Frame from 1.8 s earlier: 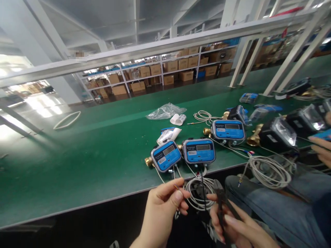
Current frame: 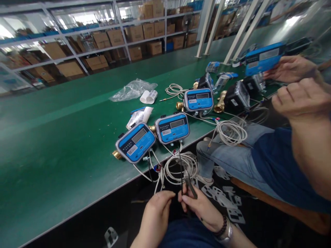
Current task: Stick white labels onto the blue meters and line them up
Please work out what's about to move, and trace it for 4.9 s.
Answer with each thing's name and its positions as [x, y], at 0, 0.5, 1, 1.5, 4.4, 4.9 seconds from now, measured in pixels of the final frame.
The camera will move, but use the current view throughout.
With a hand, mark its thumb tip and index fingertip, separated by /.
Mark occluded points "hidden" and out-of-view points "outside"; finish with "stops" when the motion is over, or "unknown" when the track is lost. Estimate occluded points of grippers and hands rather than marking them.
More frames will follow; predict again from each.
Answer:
black cutting pliers: [190, 189] [185, 189] [189, 188] hidden [161, 111] [161, 111]
left hand: [170, 201]/[180, 196] [164, 197]/[167, 199] [159, 197]/[166, 192] [148, 191]/[151, 193] [53, 207]/[49, 193] [127, 144]/[126, 135]
right hand: [181, 195]/[183, 192] [179, 189]/[177, 184] [180, 193]/[179, 187] unknown

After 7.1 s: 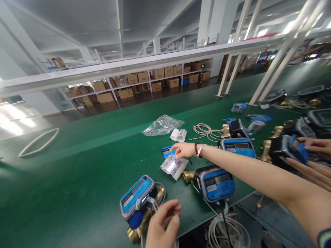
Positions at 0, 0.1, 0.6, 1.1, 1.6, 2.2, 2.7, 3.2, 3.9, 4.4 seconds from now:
blue meter with brass pipe and cables: [139, 200] [139, 200] [139, 200] [139, 200] [139, 200] [139, 200] [139, 200] [139, 200] [134, 196] [143, 210]
curled strip of white labels: [174, 165] [175, 166] [175, 171] [167, 162] [168, 169] [173, 174] [171, 174] [168, 170] [177, 166] [182, 164]
small white printed label: hidden hidden hidden hidden hidden hidden hidden [167, 144] [162, 169] [157, 195]
right hand: [176, 159]/[171, 154] [176, 155]/[168, 150] [168, 174]/[167, 175] [167, 160]/[169, 160] [179, 168]/[172, 153] [184, 172]/[180, 172] [187, 172]/[186, 178] [179, 165]/[167, 144] [169, 165]/[167, 168] [159, 185]/[152, 169]

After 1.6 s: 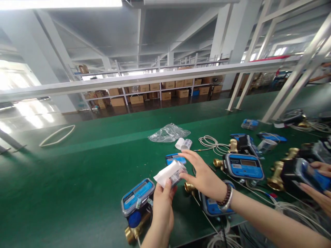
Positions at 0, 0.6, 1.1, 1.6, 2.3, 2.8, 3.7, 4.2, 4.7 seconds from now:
blue meter with brass pipe and cables: [138, 200] [138, 200] [138, 200] [138, 200] [135, 195] [142, 210] [144, 214] [144, 215] [147, 212]
curled strip of white labels: [170, 174] [174, 179] [172, 179] [170, 175] [178, 173] [184, 172] stops
small white printed label: hidden hidden hidden [171, 150] [164, 173] [157, 196] [148, 210] [149, 211] [168, 189]
left hand: [171, 176]/[168, 174] [173, 181]/[172, 178] [170, 182]/[170, 178] [172, 190]/[167, 178] [152, 193]/[152, 179] [138, 221]/[127, 204] [142, 232]/[131, 213] [142, 235]/[131, 214] [143, 232]/[133, 212]
right hand: [180, 174]/[175, 159] [185, 178]/[181, 178] [188, 179]/[186, 185] [181, 172]/[171, 151] [171, 170]/[169, 172] [160, 187]/[155, 171] [153, 201]/[146, 184] [155, 200]/[145, 185] [169, 183]/[168, 171]

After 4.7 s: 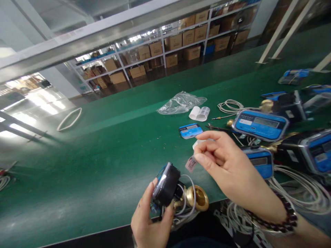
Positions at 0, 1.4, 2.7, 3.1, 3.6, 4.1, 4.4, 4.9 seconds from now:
blue meter with brass pipe and cables: [167, 184] [171, 185] [179, 148] [197, 163] [147, 174] [137, 171] stops
blue meter with brass pipe and cables: [256, 164] [256, 164] [256, 164] [256, 164] [256, 164] [256, 164] [244, 166] [204, 181]
curled strip of white labels: [198, 145] [198, 145] [198, 145] [198, 145] [198, 145] [198, 145] [213, 141] [211, 137]
small white printed label: [191, 164] [176, 184] hidden hidden hidden hidden hidden hidden
left hand: [165, 200]/[152, 185] [167, 200]/[157, 184] [194, 239]/[180, 197] [155, 170]/[154, 167] [139, 180]/[138, 175] [131, 202]/[127, 190] [201, 152]/[207, 146] [192, 143]/[197, 144]
right hand: [192, 158]/[188, 144] [180, 173]/[169, 160] [192, 157]/[188, 160] [193, 161]/[186, 175] [151, 165]/[153, 173] [287, 157]/[286, 148] [253, 156]/[245, 147] [217, 150]/[208, 145]

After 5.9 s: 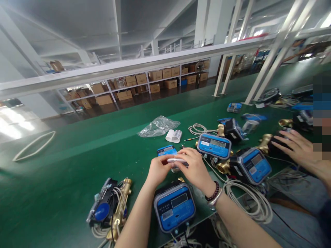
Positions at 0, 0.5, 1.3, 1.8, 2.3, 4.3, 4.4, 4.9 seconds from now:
blue meter with brass pipe and cables: [174, 207] [174, 207] [164, 206] [155, 201] [154, 202] stops
small white printed label: hidden hidden hidden [171, 196] [161, 202] stops
left hand: [175, 165]/[176, 157] [176, 165]/[177, 158] [147, 189]/[150, 186] [146, 187]/[156, 187] stops
right hand: [176, 160]/[173, 158] [176, 161]/[173, 163] [193, 197]/[189, 176] [172, 183]/[160, 180] [160, 190]/[148, 175] [161, 190]/[151, 179] stops

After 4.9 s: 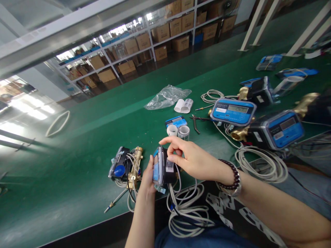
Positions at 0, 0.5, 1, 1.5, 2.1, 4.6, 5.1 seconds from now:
blue meter with brass pipe and cables: [163, 167] [164, 167] [164, 167] [163, 168] [165, 168] [212, 140] [219, 195]
left hand: [155, 155]/[164, 152] [155, 155]/[164, 154] [155, 155]/[165, 154] [156, 154]/[165, 154] [155, 156]/[166, 155] [189, 188]/[186, 178] [184, 176]/[183, 178]
right hand: [170, 156]/[159, 147] [168, 158]/[157, 148] [168, 156]/[158, 148] [169, 158]/[157, 150] [167, 169]/[159, 136] unknown

